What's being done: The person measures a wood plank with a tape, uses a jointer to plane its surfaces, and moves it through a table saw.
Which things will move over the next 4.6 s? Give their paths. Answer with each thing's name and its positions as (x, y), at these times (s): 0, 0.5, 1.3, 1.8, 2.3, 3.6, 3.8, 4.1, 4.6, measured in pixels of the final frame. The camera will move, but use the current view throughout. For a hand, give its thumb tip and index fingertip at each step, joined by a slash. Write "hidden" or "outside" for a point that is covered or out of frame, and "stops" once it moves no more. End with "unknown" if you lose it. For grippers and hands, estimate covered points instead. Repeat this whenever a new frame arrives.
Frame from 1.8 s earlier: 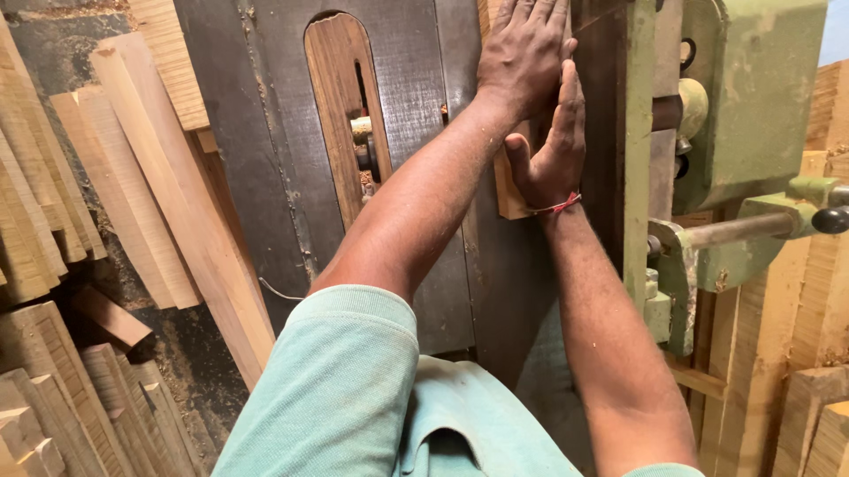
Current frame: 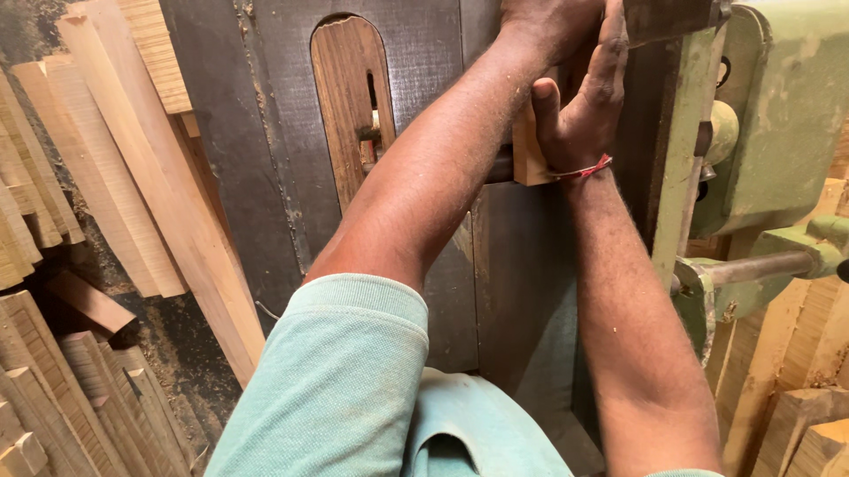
short wooden plank: (535, 86) (531, 72) outside outside (464, 260) (650, 208) (712, 210) (656, 164) (630, 116)
right hand: (537, 87)/(613, 9) (534, 71)/outside (476, 28)/outside (422, 1)/outside (590, 375)/(517, 276) (671, 412)/(700, 396) (673, 392)/(717, 371) (634, 305)/(675, 260) (618, 271)/(655, 220)

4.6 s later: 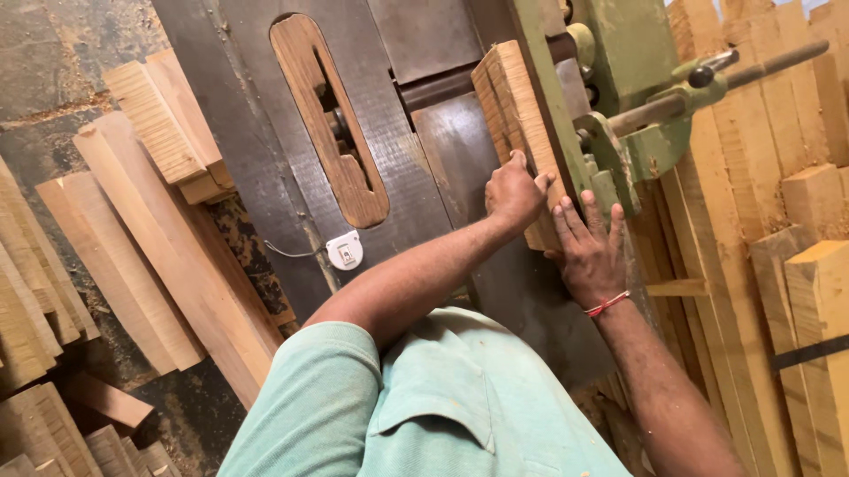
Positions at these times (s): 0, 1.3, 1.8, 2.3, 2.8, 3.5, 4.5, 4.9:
short wooden plank: (520, 143) (545, 140) (535, 128) (488, 118) (584, 334) (686, 349) (652, 324) (657, 325)
left hand: (551, 173)/(524, 167) (552, 104)/(531, 107) (521, 89)/(509, 98) (403, 355)/(400, 332) (573, 427)/(568, 364) (755, 412)/(657, 339) (712, 381)/(631, 318) (714, 377)/(634, 314)
right hand: (546, 252)/(557, 207) (549, 188)/(560, 143) (532, 171)/(542, 128) (553, 173)/(530, 140) (678, 467)/(682, 412) outside/(739, 466) (692, 465)/(691, 444) (684, 462)/(690, 442)

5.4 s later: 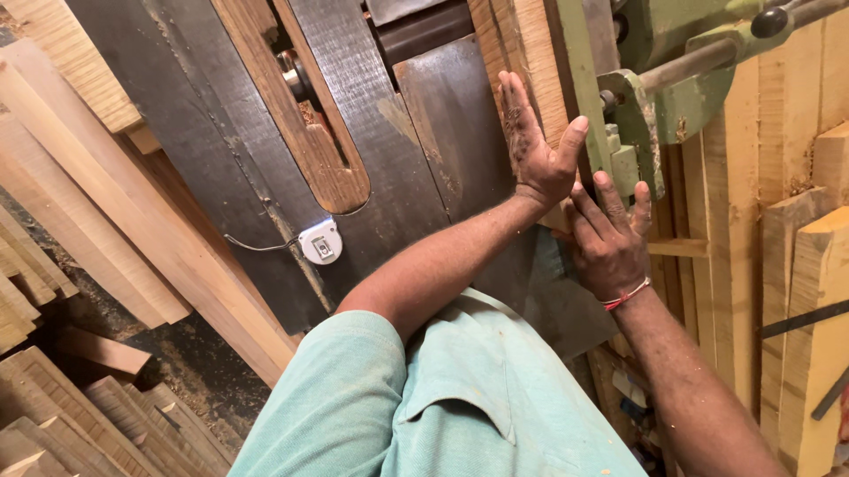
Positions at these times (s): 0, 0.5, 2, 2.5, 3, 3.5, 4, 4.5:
short wooden plank: (535, 80) (542, 68) (552, 60) (558, 42) (468, 75) (466, 276) (506, 251) (529, 207)
left hand: (580, 123)/(511, 76) (582, 102)/(514, 56) unknown
right hand: (565, 219)/(569, 202) (570, 200)/(570, 185) (580, 63)/(566, 49) (567, 85)/(584, 41) (605, 351)/(610, 346) outside/(658, 451) (599, 390)/(629, 369) (581, 361)/(603, 337)

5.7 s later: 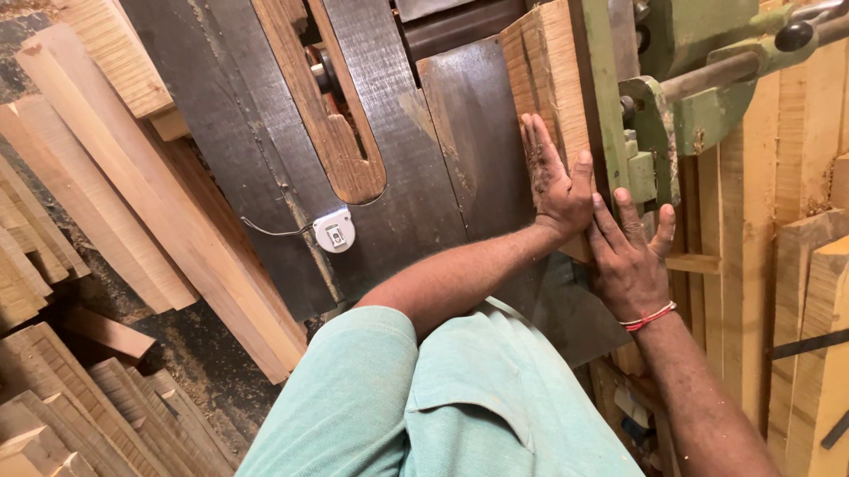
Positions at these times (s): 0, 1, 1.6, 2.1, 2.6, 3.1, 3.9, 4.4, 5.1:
short wooden plank: (554, 113) (573, 111) (585, 103) (604, 93) (619, 90) (628, 88) (619, 144) (615, 121) (617, 48)
left hand: (585, 154)/(532, 118) (596, 150)/(545, 113) (605, 139)/(556, 101) (623, 124)/(573, 86) (634, 103)/(584, 63) (651, 73)/(612, 43) unknown
right hand: (599, 245)/(589, 212) (611, 242)/(598, 209) (614, 229)/(606, 199) (623, 220)/(619, 187) (633, 200)/(627, 169) (639, 171)/(640, 143) (650, 146)/(647, 108) (647, 141)/(649, 80) (764, 327)/(829, 290)

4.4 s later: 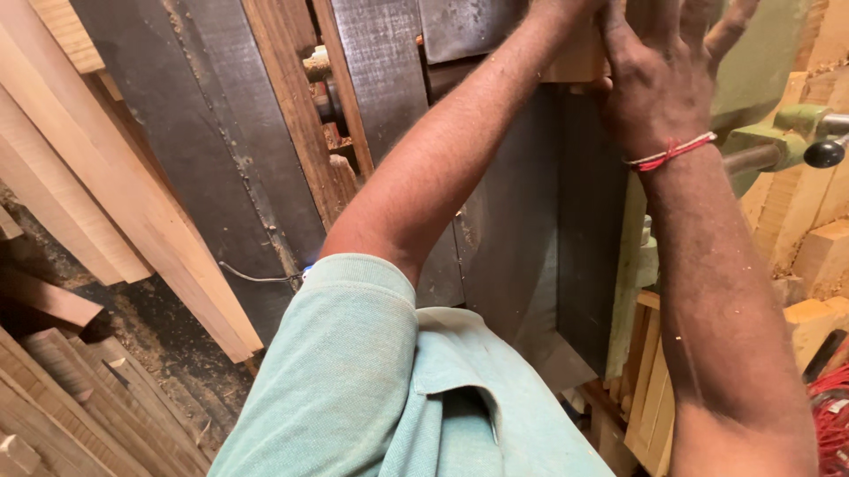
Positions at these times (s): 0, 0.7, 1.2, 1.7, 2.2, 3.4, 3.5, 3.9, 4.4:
short wooden plank: (577, 56) outside outside (278, 368) (344, 398) (437, 406) (437, 406) (437, 406) (427, 355)
white tape measure: (308, 270) hidden hidden hidden (312, 460) outside outside outside outside
left hand: outside outside outside (202, 423)/(288, 392) outside/(293, 447) outside outside outside (248, 402)/(245, 401)
right hand: (616, 79)/outside (741, 285)/(812, 241) (751, 445)/(817, 414) outside outside/(449, 458) (494, 446)/(502, 438) (495, 452)/(506, 440) (493, 449)/(505, 432) (445, 464)/(455, 404)

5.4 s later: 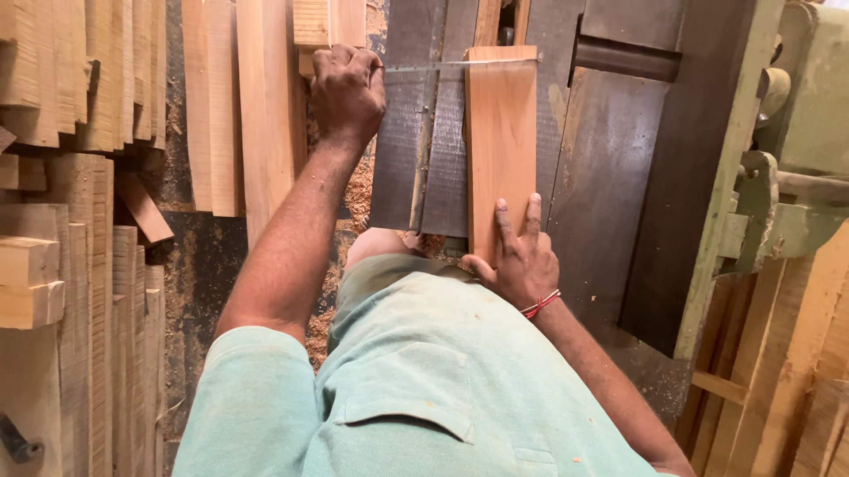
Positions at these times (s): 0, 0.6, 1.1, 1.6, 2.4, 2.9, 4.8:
short wooden plank: (503, 156) (488, 203) (488, 182) (486, 195) (462, 214) (297, 137) (337, 68)
white tape measure: (371, 74) (380, 153) (380, 153) (380, 153) (380, 153) (380, 153) hidden
left hand: (376, 67)/(372, 66) (461, 198)/(419, 138) (434, 200)/(475, 193) (445, 222)/(482, 196) (346, 350)/(362, 224) (286, 238)/(285, 211) unknown
right hand: (466, 263)/(503, 202) (492, 315)/(519, 245) (520, 287)/(580, 241) (493, 281)/(538, 184) (507, 215)/(494, 181) (356, 57)/outside (486, 217)/(493, 181)

